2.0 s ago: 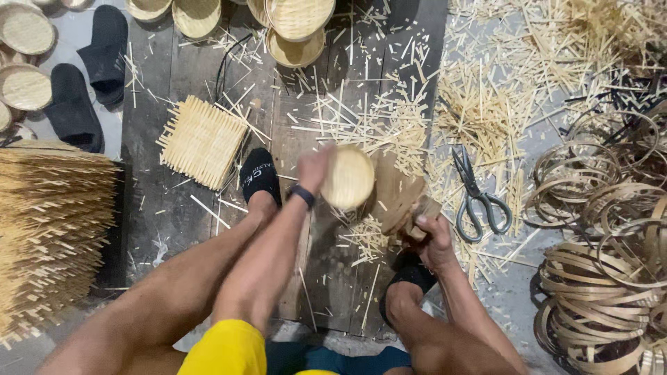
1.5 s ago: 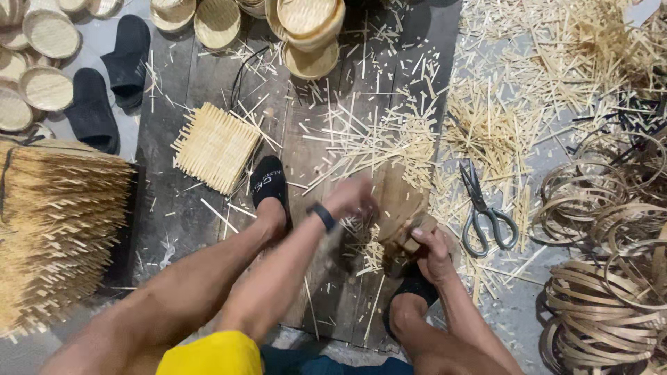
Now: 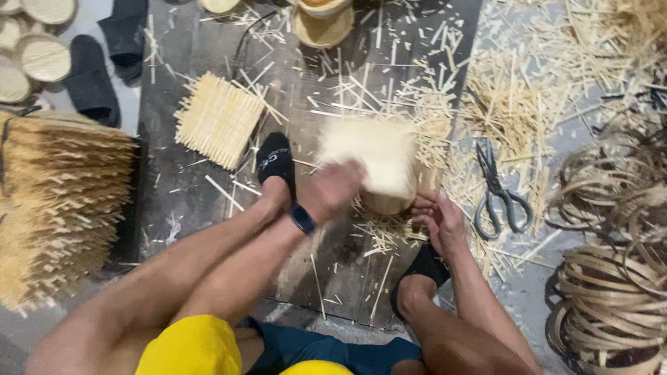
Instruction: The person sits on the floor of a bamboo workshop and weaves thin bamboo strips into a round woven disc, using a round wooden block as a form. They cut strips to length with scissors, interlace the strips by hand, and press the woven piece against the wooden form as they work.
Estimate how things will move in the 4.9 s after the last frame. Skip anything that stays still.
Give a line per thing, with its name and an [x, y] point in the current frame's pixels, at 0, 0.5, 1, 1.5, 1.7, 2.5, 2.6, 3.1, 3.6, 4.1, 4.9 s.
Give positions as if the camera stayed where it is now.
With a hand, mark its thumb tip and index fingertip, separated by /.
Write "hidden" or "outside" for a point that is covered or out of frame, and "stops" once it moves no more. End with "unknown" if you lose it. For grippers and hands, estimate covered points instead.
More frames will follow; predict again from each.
woven bamboo mat: [368, 156] [393, 188] [389, 196] [400, 199] [400, 199] [400, 199] [400, 199] [400, 199] [400, 199] [390, 190] [393, 191]
bamboo strip ring: hidden hidden hidden hidden outside [430, 184] [422, 175] [404, 200] [392, 186] stops
left hand: [344, 177]/[355, 170] [364, 185]/[349, 176] [349, 192]/[338, 177] [337, 166]/[321, 148] [367, 168]/[356, 148] [403, 142]/[417, 177] [376, 127]/[398, 146] [392, 145]/[369, 163] [369, 165]/[367, 161] [361, 176]/[358, 168] [366, 175]/[358, 170]
right hand: [441, 194]/[423, 194] [411, 201]/[417, 196] [416, 202]/[430, 194] [661, 258]/[653, 240] [641, 239]/[621, 227] [425, 190]/[433, 176] [466, 162]/[452, 158] [449, 160]/[459, 192] [425, 189]/[430, 186] [417, 190]/[423, 185] [419, 192]/[425, 187]

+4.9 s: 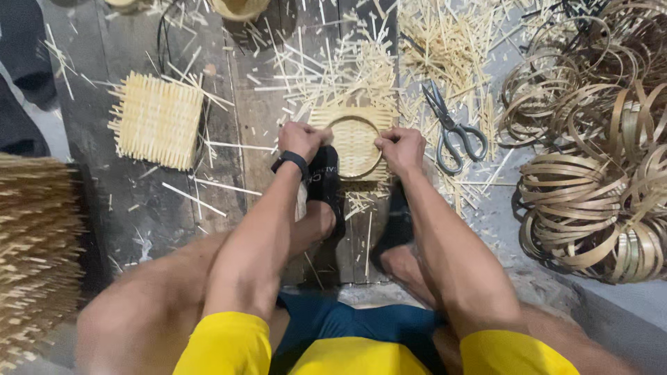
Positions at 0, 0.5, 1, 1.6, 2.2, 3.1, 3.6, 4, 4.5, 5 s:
metal scissors: [450, 126] [450, 126] [450, 126] [450, 126] [450, 126] [450, 126] [450, 126] [450, 126] [447, 127] [446, 144]
left hand: [325, 138]/[316, 135] [333, 128]/[333, 121] [360, 123]/[358, 117] [358, 125]/[356, 119] [358, 125]/[355, 122] [353, 118]/[336, 107] [320, 137]/[318, 145] [334, 136]/[327, 125] [346, 166]/[347, 159] [356, 162]/[371, 129]
right hand: [379, 141]/[384, 135] [379, 140]/[384, 141] [350, 175]/[346, 188] [350, 178]/[346, 192] [350, 179]/[350, 193] [360, 114]/[359, 118] [331, 118]/[344, 124] [407, 78]/[408, 80] [456, 161]/[467, 150] [439, 172]/[450, 162]

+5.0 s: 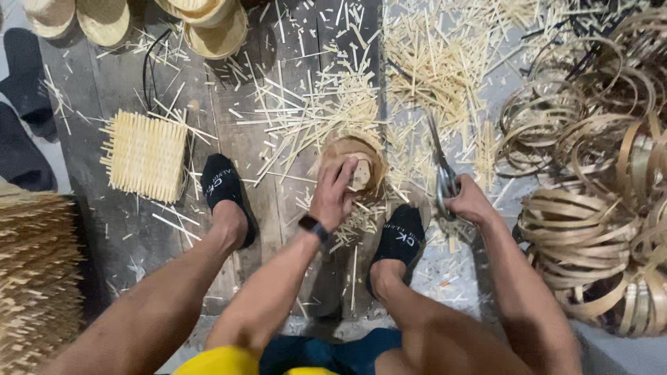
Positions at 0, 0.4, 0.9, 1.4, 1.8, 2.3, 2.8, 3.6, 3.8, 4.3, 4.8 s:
round wooden form with handle: [354, 167] [351, 170] [356, 173] [357, 175] [350, 173] [350, 173] [351, 175] [353, 181] [345, 175] [344, 172] [348, 176]
metal scissors: [443, 170] [420, 179] [408, 167] [396, 165] [391, 165] [403, 168] [400, 168] [393, 167] [396, 168] [401, 164] [411, 163]
left hand: [343, 193]/[354, 161] [353, 191]/[343, 152] [362, 193]/[360, 155] [354, 192]/[351, 157] [365, 191]/[360, 158] [359, 199]/[363, 163] [360, 194]/[351, 156] [350, 198]/[360, 164] [357, 196]/[355, 167] [355, 194]/[358, 174] [348, 194]/[354, 174]
right hand: [436, 199]/[449, 187] [416, 190]/[438, 174] [419, 181]/[437, 168] [416, 182]/[430, 167] [411, 180]/[426, 167] [424, 175]/[433, 169] [418, 182]/[433, 173] [412, 179]/[428, 169] [417, 178]/[428, 168] [415, 179]/[433, 170] [417, 178]/[431, 173]

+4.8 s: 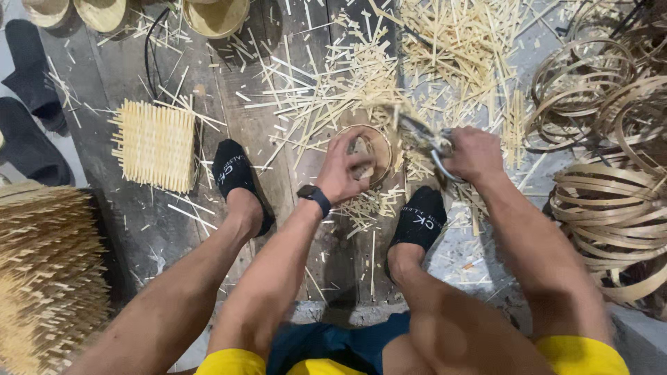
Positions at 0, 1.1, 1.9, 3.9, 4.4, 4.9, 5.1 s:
round wooden form with handle: [364, 156] [365, 161] [382, 159] [391, 178] [349, 147] stops
woven bamboo mat: hidden [366, 189] [366, 149] outside stops
bamboo strip ring: hidden [366, 163] [371, 148] hidden hidden hidden hidden
metal scissors: [432, 140] [457, 118] stops
woven bamboo mat: [155, 145] [155, 145] [155, 145] [155, 145] [155, 145] [150, 132] [97, 106]
left hand: [365, 176]/[370, 154] [342, 171]/[348, 166] [367, 152]/[359, 141] [322, 118]/[328, 111] [292, 123]/[282, 114] [174, 143]/[168, 141] [119, 126]/[114, 111]
right hand: [437, 156]/[453, 150] [392, 169]/[393, 173] [378, 165]/[385, 150] [405, 169]/[393, 162] [373, 154]/[371, 151] [393, 164]/[386, 169] [395, 159]/[388, 165]

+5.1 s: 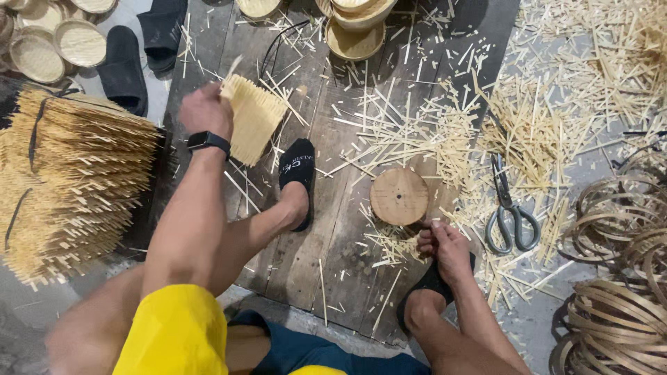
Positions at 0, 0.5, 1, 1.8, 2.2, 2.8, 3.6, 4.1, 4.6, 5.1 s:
woven bamboo mat: [227, 81] [407, 203] [398, 203] [414, 214] stops
bamboo strip ring: hidden hidden hidden [510, 250] [447, 247] [446, 251] [441, 195] [435, 214] [422, 203] [401, 203]
left hand: [225, 101]/[227, 88] [390, 244]/[401, 225] [367, 199]/[362, 194] [372, 171]/[366, 161] [435, 196]/[447, 191] [454, 172]/[462, 188] [408, 137]/[443, 190] [417, 154]/[411, 176] [392, 152]/[388, 170] [373, 190]/[370, 185]
right hand: [437, 223]/[426, 226] [424, 211]/[428, 206] [415, 212]/[423, 207] [522, 253]/[519, 250] [506, 279]/[496, 247] [472, 228]/[458, 200] [455, 195]/[469, 177] [511, 189]/[479, 208] [491, 194]/[472, 204] [433, 207]/[439, 202]

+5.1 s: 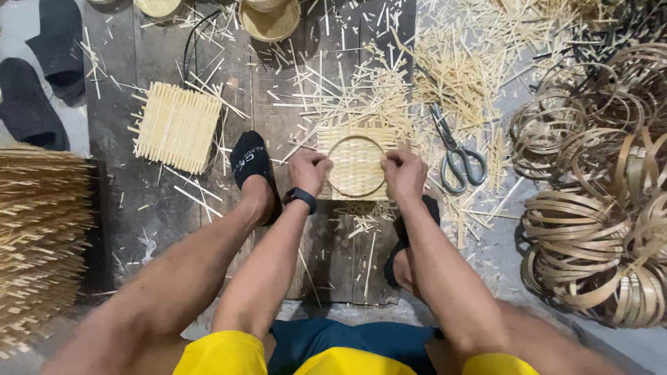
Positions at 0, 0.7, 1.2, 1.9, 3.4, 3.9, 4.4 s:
round wooden form with handle: hidden hidden hidden hidden [364, 147] [361, 162] [372, 161]
metal scissors: [453, 149] [453, 149] [453, 149] [453, 149] [453, 149] [450, 156] [426, 168]
left hand: [328, 161]/[324, 157] [330, 165]/[323, 158] [332, 164]/[326, 162] [362, 142]/[362, 138] [354, 175]/[370, 166] [371, 179]/[359, 140] [381, 183]/[364, 143]
right hand: [385, 161]/[389, 155] [385, 157]/[389, 153] [386, 160]/[390, 155] [359, 196]/[357, 214] [504, 162]/[513, 156] [448, 188]/[457, 175] [427, 191]/[446, 179]

